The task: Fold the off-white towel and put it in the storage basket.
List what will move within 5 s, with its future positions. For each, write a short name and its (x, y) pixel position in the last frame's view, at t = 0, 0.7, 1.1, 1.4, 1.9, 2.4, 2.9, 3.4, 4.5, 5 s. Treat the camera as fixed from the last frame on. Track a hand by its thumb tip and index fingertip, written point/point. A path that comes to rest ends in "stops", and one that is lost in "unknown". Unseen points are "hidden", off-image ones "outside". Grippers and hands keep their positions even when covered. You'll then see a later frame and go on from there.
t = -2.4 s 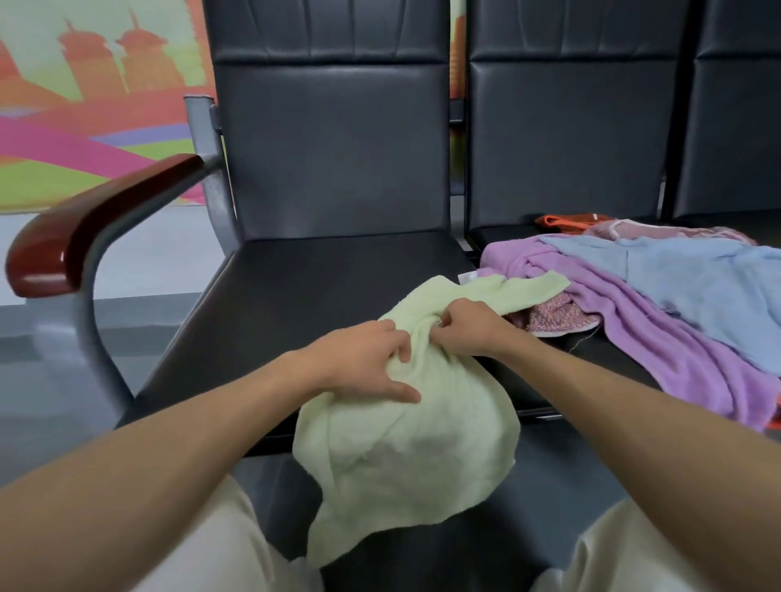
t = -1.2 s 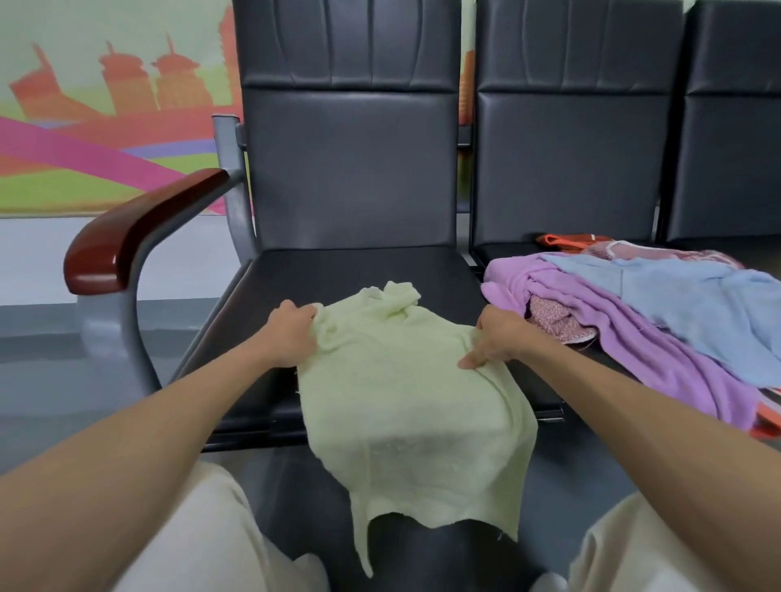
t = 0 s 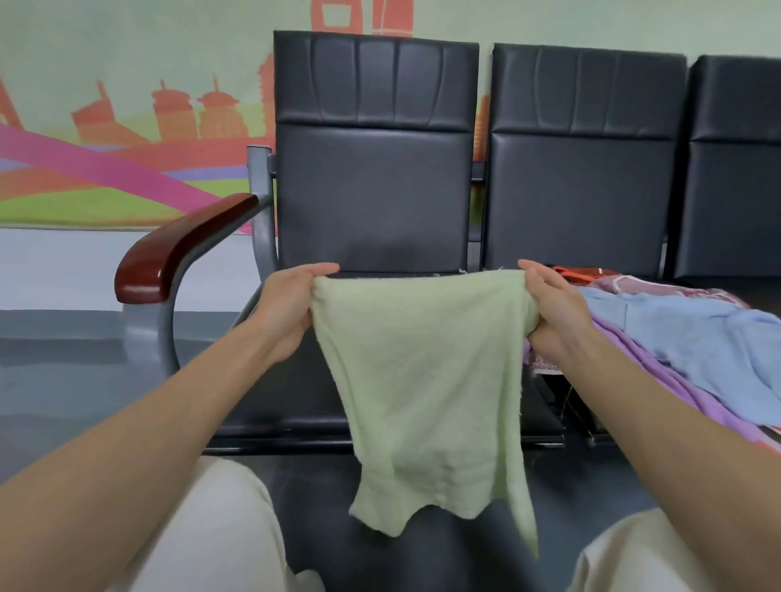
off-white pale green towel: (427, 378) (427, 413) (411, 420) (407, 426) (400, 373) (410, 407) (403, 396) (399, 407) (390, 390) (394, 357)
left hand: (315, 284)/(343, 268) (308, 305)/(319, 311) (303, 294)/(306, 307) (305, 339)/(305, 335) (268, 228)/(262, 248) (251, 214)/(251, 231) (268, 256)/(240, 282) (277, 305)/(265, 299) (288, 273)/(295, 280) (337, 309)/(336, 292)
right hand: (523, 271)/(515, 264) (527, 310)/(528, 313) (513, 312)/(517, 342) (519, 369)/(527, 372) (550, 266)/(538, 274) (570, 238)/(581, 235) (591, 254)/(578, 253) (579, 281)/(567, 293) (484, 281)/(489, 282) (448, 307)/(455, 292)

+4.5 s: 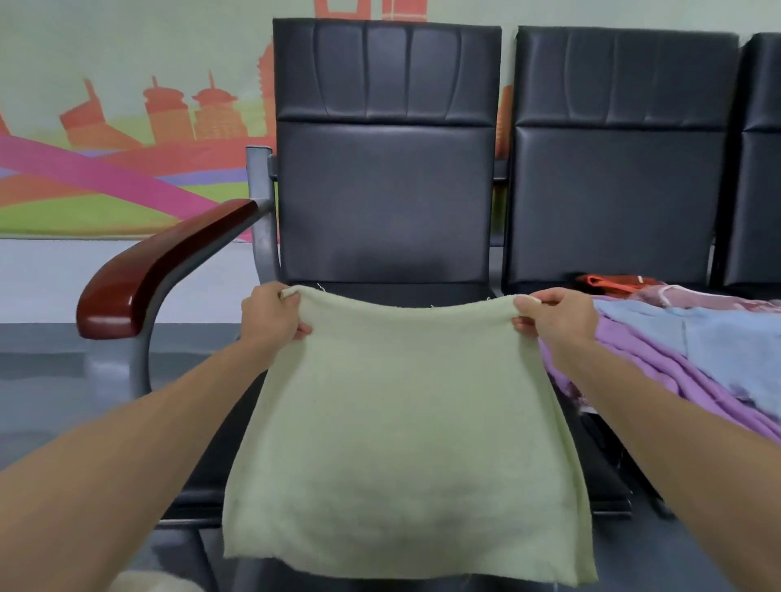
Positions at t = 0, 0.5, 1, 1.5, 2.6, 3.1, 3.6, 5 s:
off-white pale green towel: (409, 433) (412, 387) (404, 385) (407, 376) (416, 394) (415, 397) (428, 401) (409, 392)
left hand: (288, 293)/(297, 301) (345, 332)/(345, 312) (320, 456)/(317, 431) (332, 398)/(308, 416) (284, 419)/(283, 426) (263, 401)/(269, 413) (276, 348)/(292, 357) (300, 393)/(286, 390)
right hand: (518, 300)/(525, 301) (474, 328)/(481, 310) (488, 490)/(483, 443) (513, 416)/(518, 422) (530, 403)/(553, 418) (554, 404)/(557, 410) (559, 347)/(566, 366) (466, 405)/(457, 383)

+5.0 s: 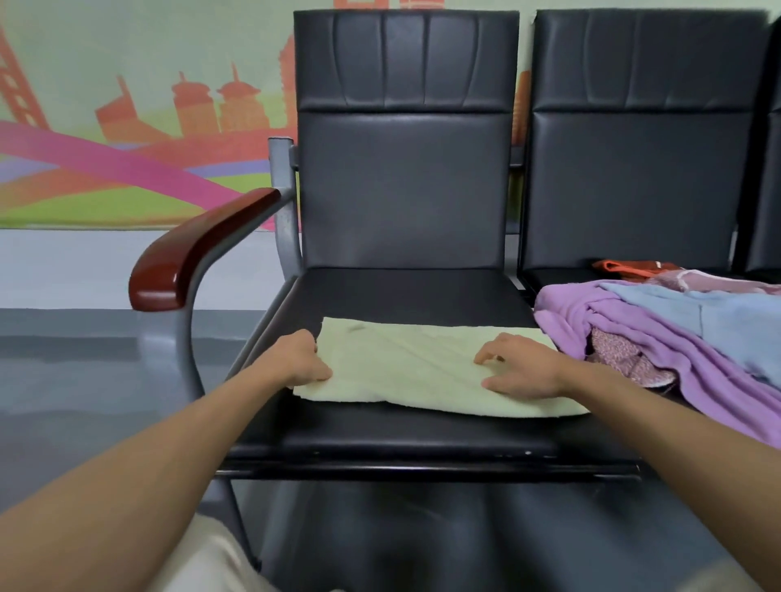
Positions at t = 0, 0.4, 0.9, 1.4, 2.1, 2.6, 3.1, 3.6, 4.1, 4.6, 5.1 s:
off-white pale green towel: (427, 367) (434, 374) (511, 382) (549, 388) (484, 411) (468, 404) (475, 389) (473, 389) (523, 413) (490, 380) outside
left hand: (324, 367)/(312, 364) (338, 352)/(328, 354) (438, 282)/(437, 283) (570, 355)/(550, 366) (442, 391)/(448, 395) (407, 407)/(425, 390) (416, 339)/(416, 336) (431, 353)/(388, 374) (464, 391)/(480, 359) (458, 302)/(448, 307) (14, 417)/(26, 420)
right hand: (482, 379)/(473, 360) (485, 383)/(476, 371) (564, 328)/(555, 334) (616, 346)/(603, 348) (483, 374)/(472, 368) (503, 478)/(489, 411) (522, 371)/(505, 370) (500, 361)/(514, 388) (539, 454)/(522, 422) (500, 401)/(483, 392) (155, 479)/(154, 477)

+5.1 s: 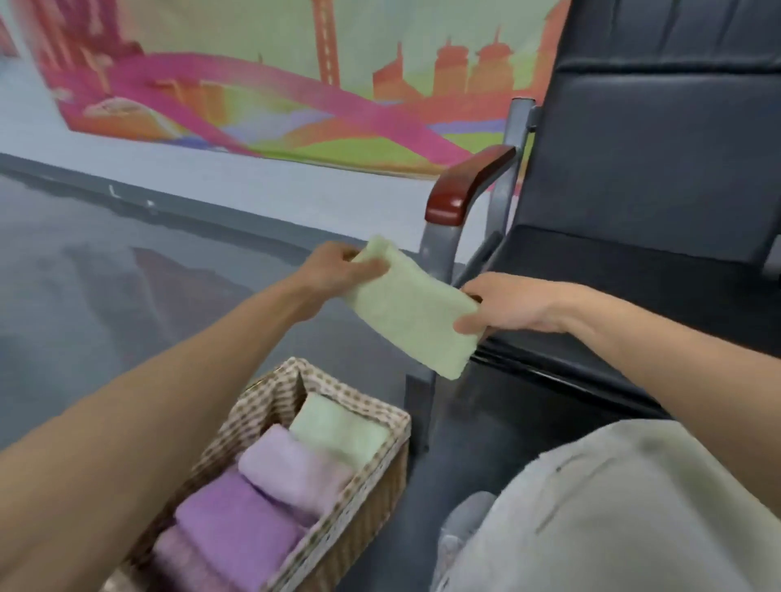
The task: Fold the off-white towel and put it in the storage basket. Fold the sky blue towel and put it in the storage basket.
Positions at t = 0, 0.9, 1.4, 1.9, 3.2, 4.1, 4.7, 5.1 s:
off-white pale green towel: (412, 308) (263, 493) (268, 517) hidden hidden hidden hidden hidden
sky blue towel: outside outside outside outside outside outside (672, 390) (704, 410)
left hand: (386, 263)/(380, 270) (263, 465)/(257, 446) (478, 336)/(483, 331) outside (675, 275)/(707, 259) (753, 352)/(778, 351) (646, 319)/(620, 324) (673, 347)/(659, 343)
right hand: (459, 327)/(452, 328) (308, 501)/(309, 485) (526, 343)/(526, 347) outside outside outside outside outside

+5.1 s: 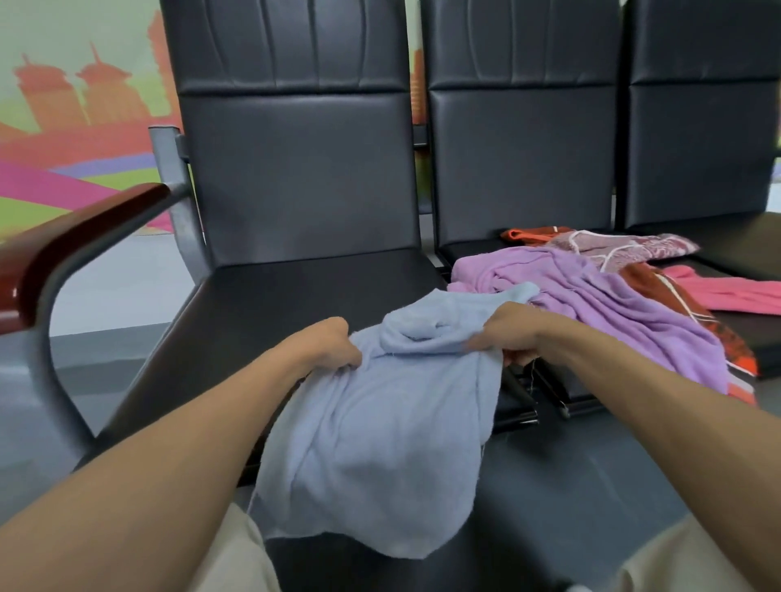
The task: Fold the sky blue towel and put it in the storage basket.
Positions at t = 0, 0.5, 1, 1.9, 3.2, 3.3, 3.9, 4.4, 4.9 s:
sky blue towel: (390, 415) (416, 387) (395, 398) (298, 441) (297, 458) (299, 451) (296, 437) (312, 440) (330, 392)
left hand: (355, 361)/(346, 360) (300, 271)/(302, 271) (243, 273)/(252, 274) outside (93, 291)/(81, 281) (89, 280)/(92, 283) (79, 266)/(90, 274) (103, 296)/(119, 295) (192, 281)/(204, 283)
right hand: (465, 346)/(484, 346) (532, 255)/(515, 255) (517, 269)/(514, 275) (579, 168)/(531, 150) (528, 253)/(499, 242) (517, 243)/(502, 249) (452, 274)/(460, 254) (507, 265)/(483, 259) (433, 262)/(435, 270)

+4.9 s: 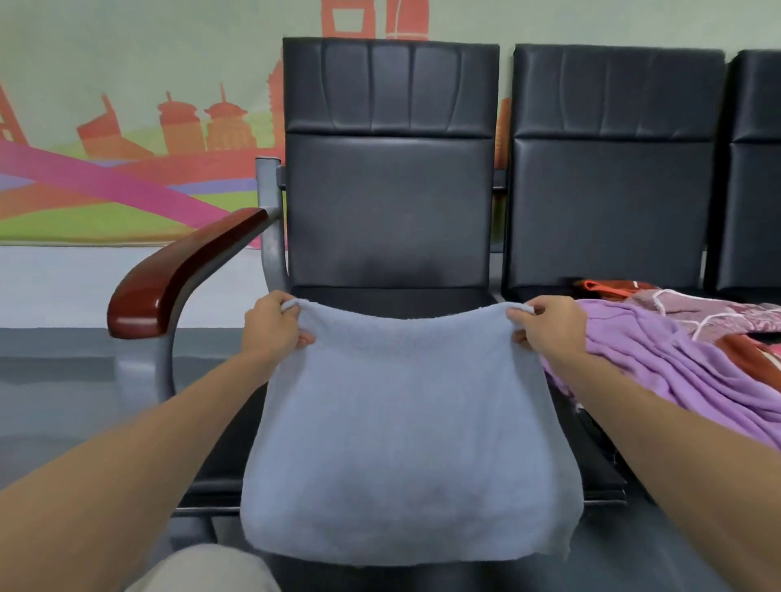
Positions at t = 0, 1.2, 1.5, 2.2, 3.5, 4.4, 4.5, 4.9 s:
sky blue towel: (410, 433) (399, 367) (399, 359) (409, 358) (424, 360) (409, 409) stops
left hand: (290, 306)/(299, 308) (354, 425)/(358, 412) (401, 433)/(388, 403) (309, 379)/(324, 373) (322, 349)/(322, 363) (294, 350)/(299, 361) (300, 349)/(302, 360) (296, 361)/(286, 354)
right hand: (514, 312)/(516, 320) (469, 426)/(475, 419) (477, 389)/(484, 397) (491, 366)/(501, 373) (525, 379)/(544, 394) (486, 335)/(491, 346) (484, 348)/(492, 357) (469, 354)/(467, 350)

